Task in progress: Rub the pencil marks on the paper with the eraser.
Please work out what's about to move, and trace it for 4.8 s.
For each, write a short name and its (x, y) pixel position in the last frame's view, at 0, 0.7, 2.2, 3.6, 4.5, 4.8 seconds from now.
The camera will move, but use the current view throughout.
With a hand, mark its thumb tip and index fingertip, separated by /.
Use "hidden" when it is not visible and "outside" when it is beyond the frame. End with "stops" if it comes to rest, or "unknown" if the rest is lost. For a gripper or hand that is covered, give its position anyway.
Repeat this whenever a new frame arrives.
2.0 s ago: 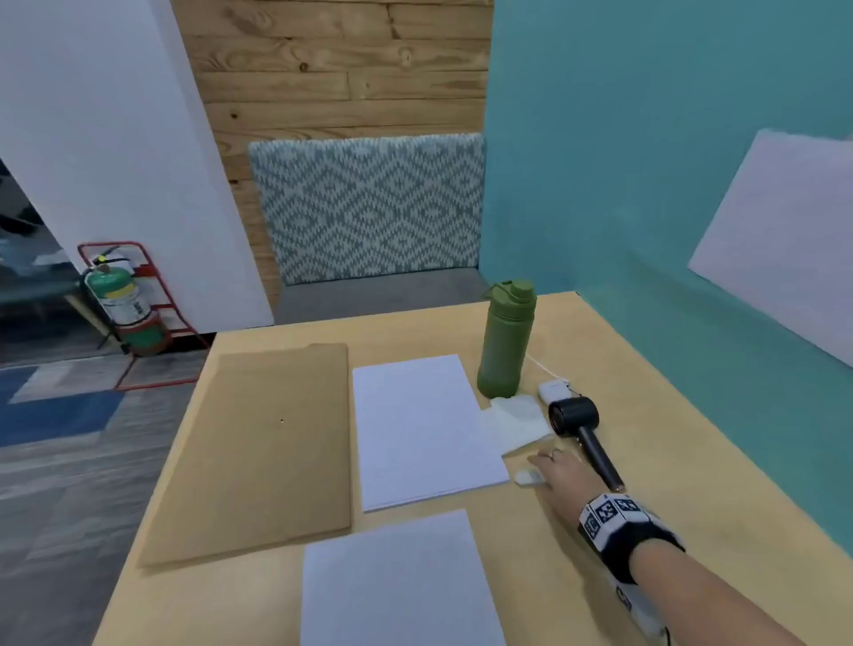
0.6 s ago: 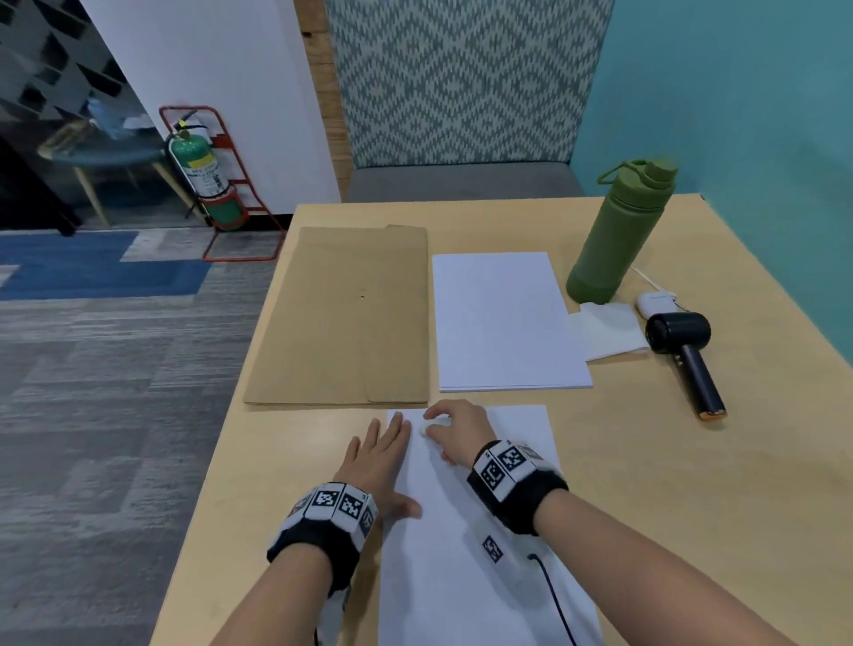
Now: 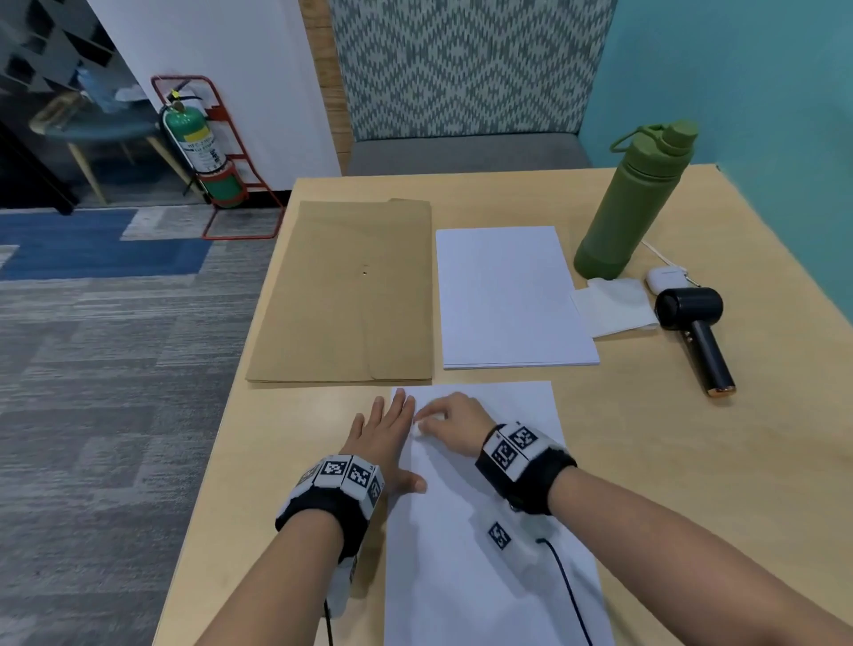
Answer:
small white eraser: (425, 425) (434, 419) (433, 407) (446, 431) (434, 408) (435, 411)
left hand: (427, 485)/(409, 394) (426, 484)/(410, 394) (450, 479)/(409, 392) (450, 476)/(408, 392) (434, 493)/(407, 391) (429, 528)/(416, 412)
right hand: (420, 420)/(413, 415) (430, 411)/(423, 410) (432, 404)/(423, 398) (443, 427)/(438, 418) (432, 406)/(429, 399) (435, 411)/(428, 403)

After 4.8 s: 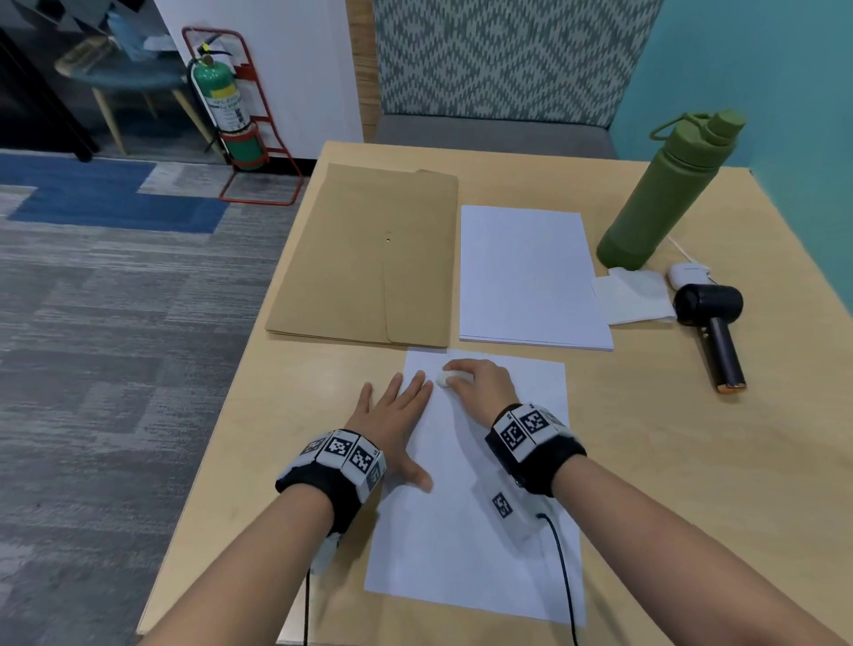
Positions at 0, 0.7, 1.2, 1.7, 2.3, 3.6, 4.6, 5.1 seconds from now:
small white eraser: (448, 378) (444, 443) (454, 419) (450, 476) (465, 420) (452, 423) (437, 427) (434, 471)
left hand: (433, 487)/(428, 378) (451, 510)/(434, 395) (450, 509)/(429, 392) (451, 508)/(430, 391) (449, 508)/(430, 392) (451, 509)/(430, 393) (435, 506)/(430, 393) (433, 506)/(430, 393)
right hand: (448, 378)/(441, 371) (443, 439)/(431, 429) (453, 417)/(445, 407) (448, 473)/(437, 461) (464, 417)/(458, 408) (449, 424)/(441, 415) (433, 428)/(428, 418) (430, 469)/(421, 455)

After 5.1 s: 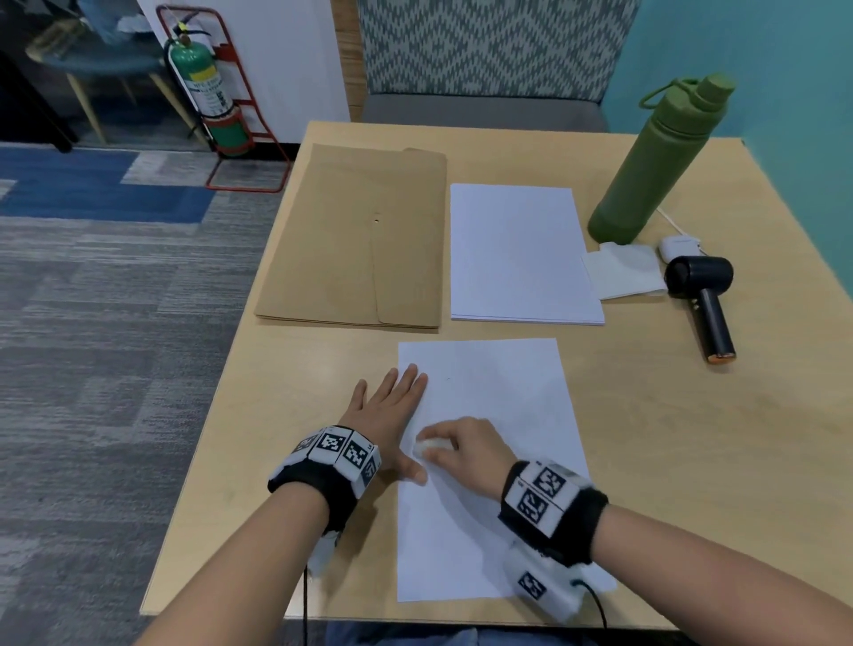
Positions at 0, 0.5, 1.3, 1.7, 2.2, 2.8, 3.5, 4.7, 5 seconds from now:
small white eraser: (428, 448) (441, 445) (452, 458) (449, 470) (469, 520) (460, 455) (474, 519) (470, 511) (470, 479)
left hand: (428, 482)/(423, 373) (428, 483)/(423, 373) (439, 516)/(440, 386) (437, 514)/(440, 386) (435, 516)/(440, 387) (446, 521)/(457, 401) (456, 535)/(457, 402) stops
right hand: (424, 446)/(415, 433) (439, 443)/(433, 432) (450, 457)/(438, 447) (447, 469)/(435, 459) (465, 520)/(451, 510) (457, 457)/(445, 449) (475, 519)/(461, 509) (469, 509)/(457, 500) (471, 478)/(460, 466)

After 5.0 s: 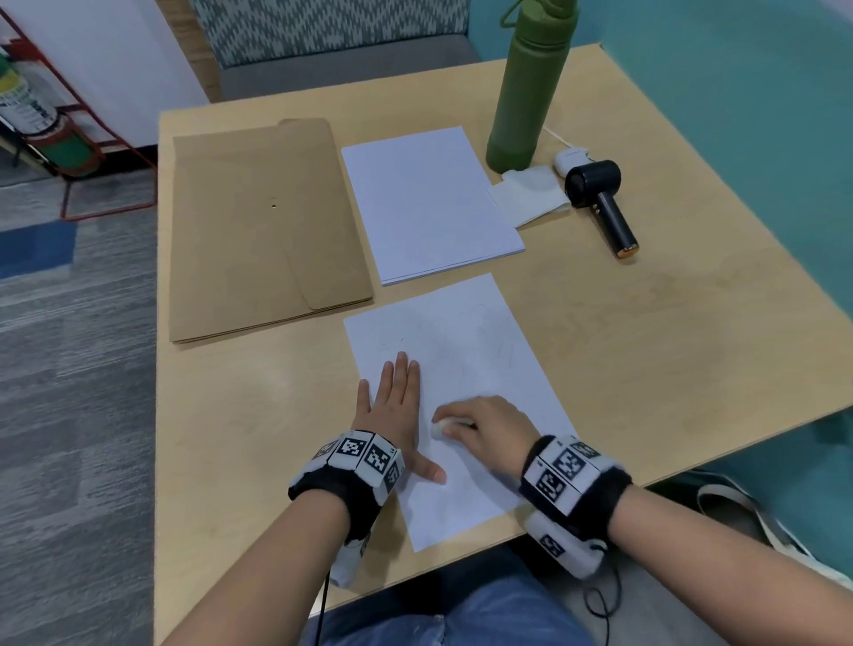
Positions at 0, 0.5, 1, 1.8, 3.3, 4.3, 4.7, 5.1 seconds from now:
small white eraser: (444, 428) (464, 467) (455, 435) (452, 418) (475, 412) (465, 446) (473, 366) (481, 348)
left hand: (445, 479)/(411, 361) (446, 481)/(411, 362) (466, 483)/(430, 365) (465, 485)/(429, 364) (463, 483)/(431, 362) (463, 484)/(433, 361) (468, 437)/(435, 355) (459, 425)/(445, 332)
right hand: (445, 427)/(432, 420) (462, 463)/(449, 456) (455, 432)/(442, 424) (449, 418)/(437, 413) (472, 411)/(461, 403) (458, 450)/(446, 439) (469, 366)/(462, 359) (473, 350)/(473, 349)

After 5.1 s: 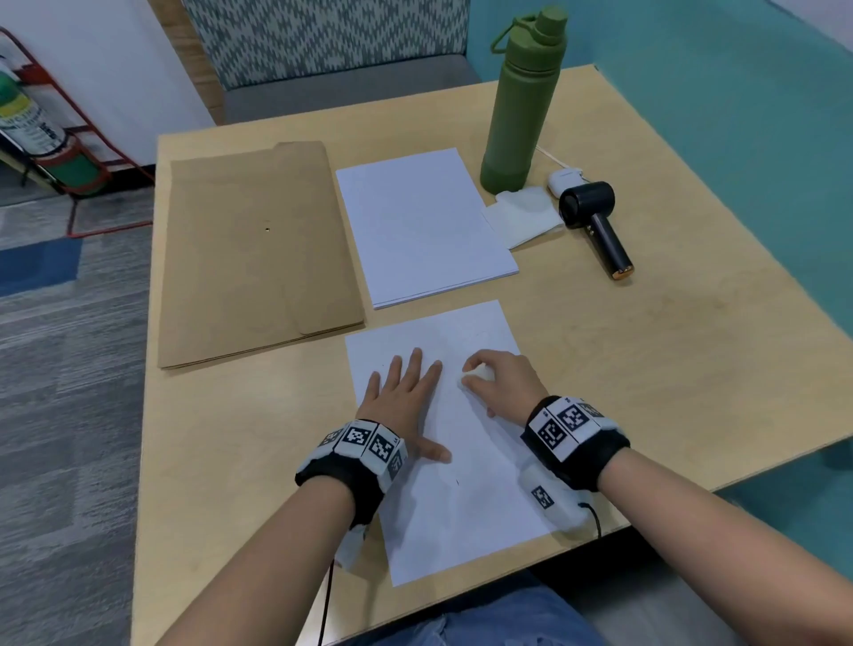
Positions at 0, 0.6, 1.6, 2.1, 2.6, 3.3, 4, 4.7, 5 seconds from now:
small white eraser: (473, 374) (468, 420) (477, 374) (468, 419) (470, 396) (453, 409) (451, 413) (462, 383) (459, 387)
right hand: (465, 377)/(465, 375) (460, 425)/(464, 426) (468, 375)/(471, 377) (461, 422)/(462, 422) (462, 397)/(461, 391) (443, 413)/(447, 410) (443, 413)/(450, 415) (458, 378)/(463, 383) (455, 382)/(460, 389)

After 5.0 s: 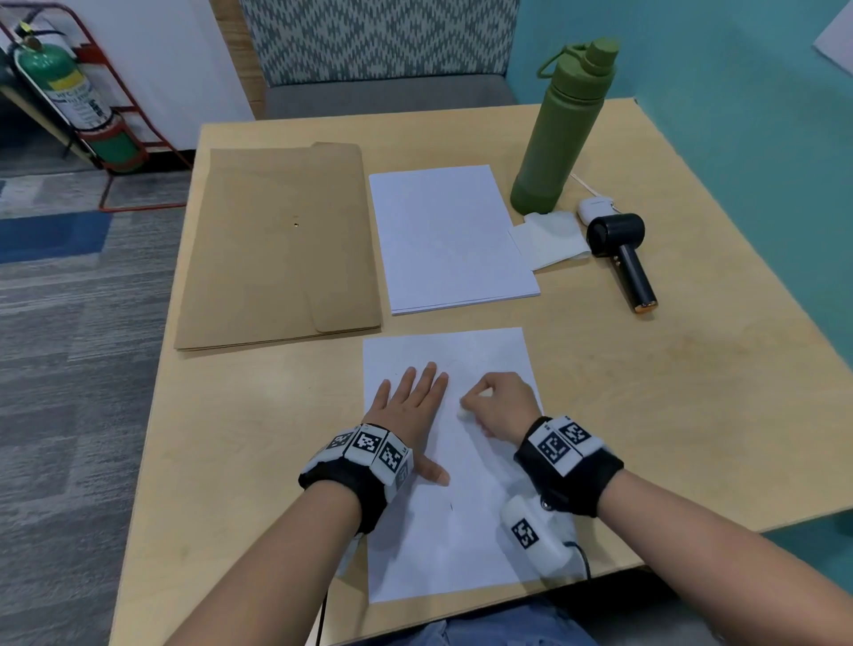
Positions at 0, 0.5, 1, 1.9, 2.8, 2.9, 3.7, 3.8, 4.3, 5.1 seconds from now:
small white eraser: (469, 404) (481, 394) (472, 421) (453, 438) (444, 409) (443, 414) (457, 441) (456, 433) (454, 397) (459, 397)
right hand: (466, 398)/(471, 405) (470, 391)/(471, 392) (464, 419)/(460, 417) (452, 436)/(438, 432) (442, 408)/(435, 397) (444, 413)/(436, 400) (450, 438)/(443, 437) (451, 431)/(443, 423) (451, 394)/(446, 386) (455, 396)/(449, 389)

